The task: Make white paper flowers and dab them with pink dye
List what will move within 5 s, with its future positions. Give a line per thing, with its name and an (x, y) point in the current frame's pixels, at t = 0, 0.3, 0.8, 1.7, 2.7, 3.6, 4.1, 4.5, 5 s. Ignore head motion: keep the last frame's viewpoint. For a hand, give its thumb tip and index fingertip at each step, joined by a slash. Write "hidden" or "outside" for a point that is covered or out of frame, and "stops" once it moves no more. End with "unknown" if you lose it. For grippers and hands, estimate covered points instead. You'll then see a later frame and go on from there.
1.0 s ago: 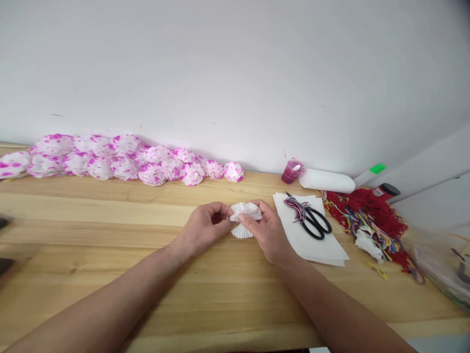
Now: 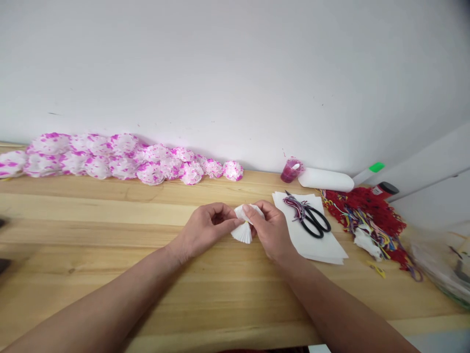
left hand: (243, 220)/(236, 223) (240, 218)/(234, 224) (242, 222)/(238, 227) (243, 228)/(235, 232) (237, 215)/(237, 224) stops
right hand: (246, 207)/(251, 219) (243, 211)/(247, 221) (249, 202)/(256, 218) (247, 206)/(246, 219) (241, 221)/(241, 219) (241, 221)/(240, 219) (241, 221)/(239, 220) (241, 219)/(240, 216) (241, 219)/(239, 216)

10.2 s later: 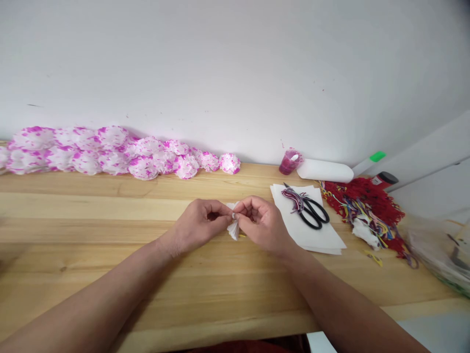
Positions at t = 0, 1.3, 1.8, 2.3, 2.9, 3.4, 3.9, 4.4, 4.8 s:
white pleated paper flower: (234, 220) (232, 216) (233, 214) stops
left hand: (234, 218)/(235, 223) (233, 214)/(234, 220) (230, 215)/(230, 221) (231, 211)/(229, 219) (232, 208)/(230, 213) (232, 209)/(228, 214) (232, 208)/(228, 213) (230, 206)/(225, 211) (230, 206)/(224, 212)

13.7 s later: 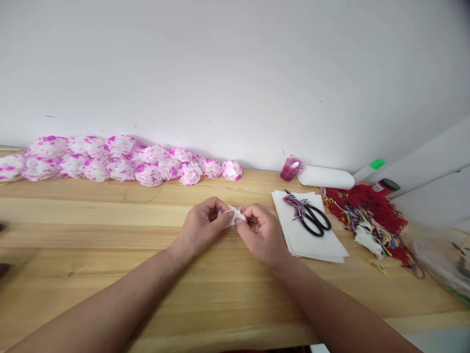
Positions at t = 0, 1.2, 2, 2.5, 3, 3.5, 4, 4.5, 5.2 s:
left hand: (234, 212)/(227, 216) (233, 211)/(224, 217) (226, 198)/(230, 210) (237, 219)/(236, 208) (229, 217)/(232, 209) (235, 218)/(236, 209) (234, 219)/(234, 210) (232, 213)/(234, 210) (237, 216)/(237, 211)
right hand: (238, 220)/(245, 225) (238, 215)/(242, 220) (240, 216)/(239, 214) (241, 211)/(244, 211) (238, 217)/(241, 209) (240, 215)/(238, 215) (228, 230)/(238, 220) (243, 221)/(243, 212) (234, 226)/(235, 207)

